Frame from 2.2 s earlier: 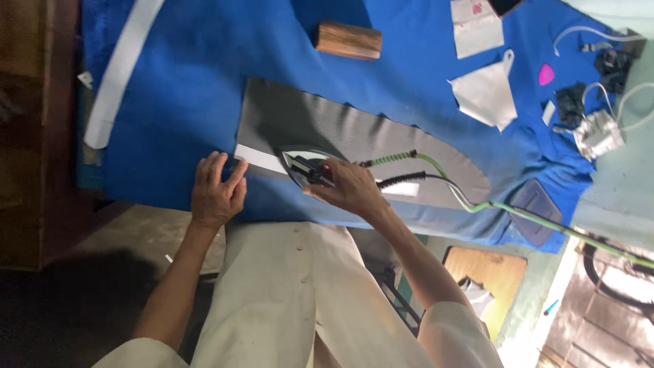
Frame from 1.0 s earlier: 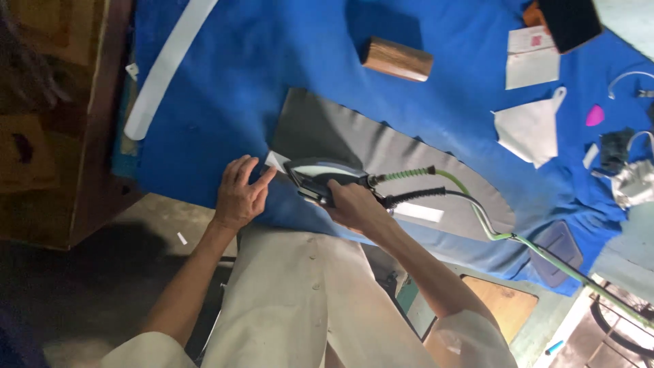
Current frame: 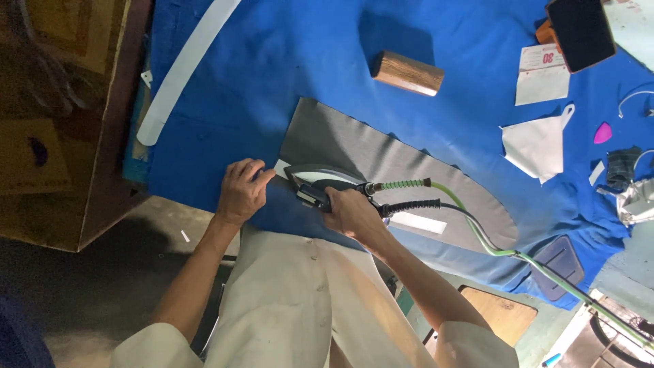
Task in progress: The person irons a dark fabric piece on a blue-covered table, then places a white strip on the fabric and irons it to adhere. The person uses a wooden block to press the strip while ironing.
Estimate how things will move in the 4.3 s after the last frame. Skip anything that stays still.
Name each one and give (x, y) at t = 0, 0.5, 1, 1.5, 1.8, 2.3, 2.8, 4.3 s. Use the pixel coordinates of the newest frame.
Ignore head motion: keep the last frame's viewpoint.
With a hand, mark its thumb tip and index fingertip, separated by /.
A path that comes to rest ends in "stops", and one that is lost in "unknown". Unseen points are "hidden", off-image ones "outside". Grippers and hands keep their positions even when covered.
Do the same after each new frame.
steam iron with green hose: (327, 188) (334, 192) (351, 202) (304, 173) (300, 169) (306, 173) (309, 169) (299, 165)
wooden pressing block: (408, 74) (408, 74) (408, 74) (408, 74) (408, 74) (417, 71) (312, 71) (279, 72)
left hand: (258, 173)/(275, 174) (261, 170)/(273, 176) (262, 169)/(274, 175) (243, 163)/(259, 161) (270, 94)/(283, 96) (406, 89)/(439, 61) (322, 89)/(328, 55) (298, 90)/(287, 49)
right hand: (328, 216)/(328, 207) (336, 219)/(336, 213) (349, 230)/(355, 223) (300, 199)/(304, 187) (286, 193)/(291, 172) (289, 187)/(290, 182) (292, 186)/(293, 179) (284, 186)/(292, 177)

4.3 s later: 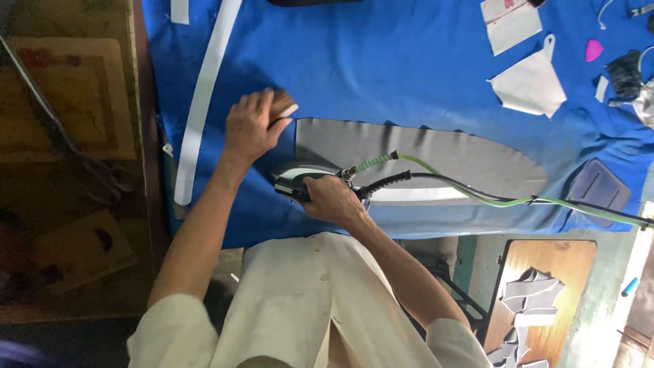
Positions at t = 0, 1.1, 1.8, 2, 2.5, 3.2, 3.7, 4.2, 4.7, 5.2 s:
wooden pressing block: (270, 109) (259, 112) (261, 114) (261, 115) (259, 116) (254, 115) (251, 114) (246, 117) (247, 128) (239, 164)
left hand: (291, 119)/(271, 89) (275, 115)/(262, 90) (278, 116)/(263, 91) (280, 118)/(263, 91) (276, 117)/(260, 92) (271, 117)/(254, 90) (268, 117)/(251, 90) (266, 120)/(248, 91) (264, 135)/(252, 102) (260, 164)/(239, 138)
right hand: (306, 204)/(310, 195) (302, 195)/(306, 197) (292, 197)/(305, 197) (297, 197)/(308, 199) (305, 200)/(310, 199) (302, 204)/(309, 197) (304, 204)/(307, 197) (301, 205)/(304, 198) (302, 203)/(308, 199) (316, 214)/(317, 208)

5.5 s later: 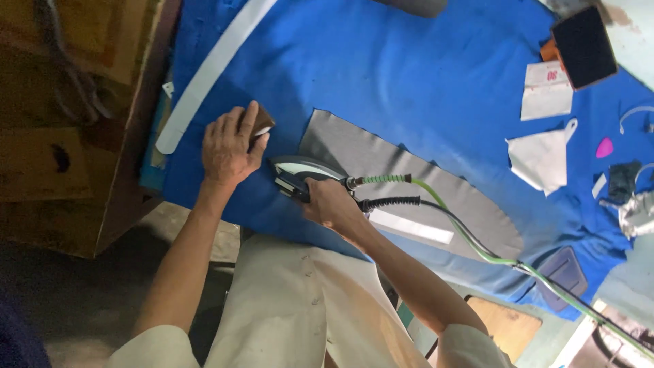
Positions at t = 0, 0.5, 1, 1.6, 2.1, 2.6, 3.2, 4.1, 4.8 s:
steam iron with green hose: (312, 180) (328, 198) (310, 182) (312, 180) (316, 182) (318, 182) (318, 182) (386, 208) (377, 210)
wooden pressing block: (247, 127) (247, 127) (249, 125) (259, 123) (258, 123) (254, 124) (254, 123) (310, 183) (332, 182)
left hand: (268, 136)/(255, 102) (266, 134)/(256, 103) (268, 133)/(254, 102) (277, 133)/(262, 99) (272, 130)/(253, 99) (271, 130)/(253, 100) (271, 131)/(254, 98) (322, 201)/(338, 179) (347, 191)/(350, 167)
right hand: (307, 206)/(308, 200) (324, 224)/(328, 214) (306, 207)/(310, 198) (301, 202)/(306, 195) (302, 200)/(311, 200) (306, 200)/(310, 200) (305, 205)/(310, 201) (377, 231)/(384, 224) (362, 233)/(366, 217)

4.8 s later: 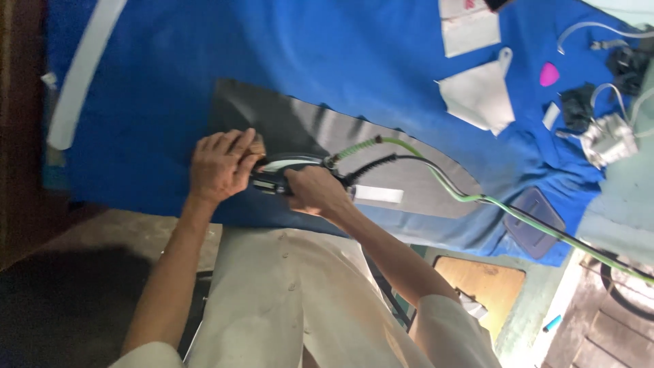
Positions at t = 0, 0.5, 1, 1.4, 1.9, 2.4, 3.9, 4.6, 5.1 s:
steam iron with green hose: (301, 176) (306, 180) (308, 178) (306, 178) (305, 179) (299, 176) (288, 179) stops
wooden pressing block: (236, 150) (246, 148) (248, 143) (238, 129) (240, 126) (235, 129) (190, 115) stops
left hand: (256, 158)/(254, 131) (257, 156)/(254, 132) (255, 154)/(253, 127) (253, 141)/(239, 110) (254, 140)/(241, 107) (254, 141)/(240, 110) (225, 123)/(209, 91) stops
right hand: (288, 202)/(292, 185) (289, 197)/(291, 189) (292, 195)/(298, 191) (290, 192)/(296, 191) (288, 189)/(294, 189) (291, 195)/(292, 189) (293, 204)/(293, 193) (288, 200)/(295, 192) (289, 199)/(294, 193)

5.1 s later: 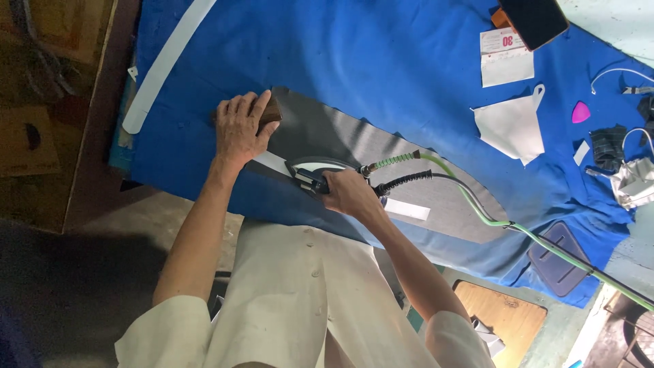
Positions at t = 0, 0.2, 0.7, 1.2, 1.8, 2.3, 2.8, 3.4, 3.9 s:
steam iron with green hose: (327, 177) (327, 177) (327, 177) (329, 180) (332, 177) (345, 187) (420, 196) (402, 202) (400, 198)
wooden pressing block: (251, 112) (251, 112) (250, 111) (253, 108) (253, 105) (268, 124) (330, 178) (338, 150) (341, 152)
left hand: (278, 121)/(269, 93) (279, 122)/(270, 93) (278, 120)/(270, 92) (279, 119)/(271, 89) (278, 116)/(269, 87) (290, 140)/(292, 107) (346, 196)/(358, 173) (354, 165)/(354, 138) (356, 164)/(356, 139)
right hand: (326, 198)/(331, 193) (329, 198)/(332, 193) (328, 199)/(330, 194) (329, 205)/(332, 197) (330, 203)/(334, 193) (344, 209)/(347, 197) (409, 194)/(417, 199) (389, 220)/(396, 211) (384, 215)/(391, 207)

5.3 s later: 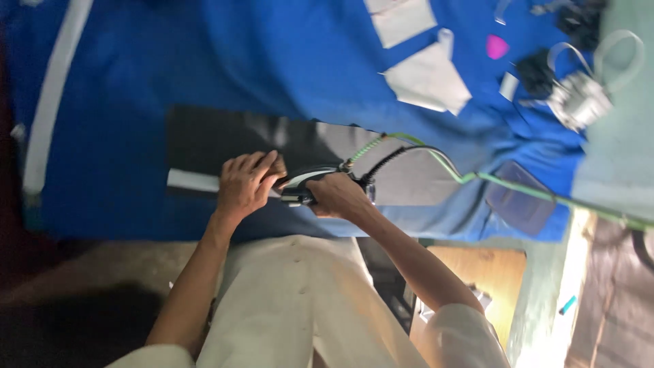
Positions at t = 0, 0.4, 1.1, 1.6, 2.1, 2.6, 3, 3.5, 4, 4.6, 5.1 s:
steam iron with green hose: (325, 188) (325, 186) (327, 190) (329, 190) (330, 188) (330, 188) (327, 188) (322, 189) (324, 190) (324, 188) (381, 185)
wooden pressing block: (259, 170) (259, 166) (266, 172) (270, 170) (269, 170) (270, 170) (263, 172) (259, 175) (260, 175) (260, 174) (286, 187)
left hand: (278, 177)/(274, 154) (275, 171)/(274, 147) (275, 178)/(272, 156) (281, 176)/(278, 153) (281, 177)/(277, 153) (282, 177)/(277, 154) (281, 178)/(276, 154) (280, 178)/(275, 156) (280, 178)/(275, 156) (280, 178)/(276, 156) (306, 198)/(309, 172)
right hand: (312, 207)/(316, 196) (319, 205)/(318, 194) (317, 204)/(319, 199) (317, 205)/(316, 198) (315, 205)/(318, 199) (316, 204)/(319, 200) (315, 209)/(314, 197) (315, 211)/(317, 201) (316, 210)/(320, 202) (316, 210)/(321, 202) (372, 196)/(383, 193)

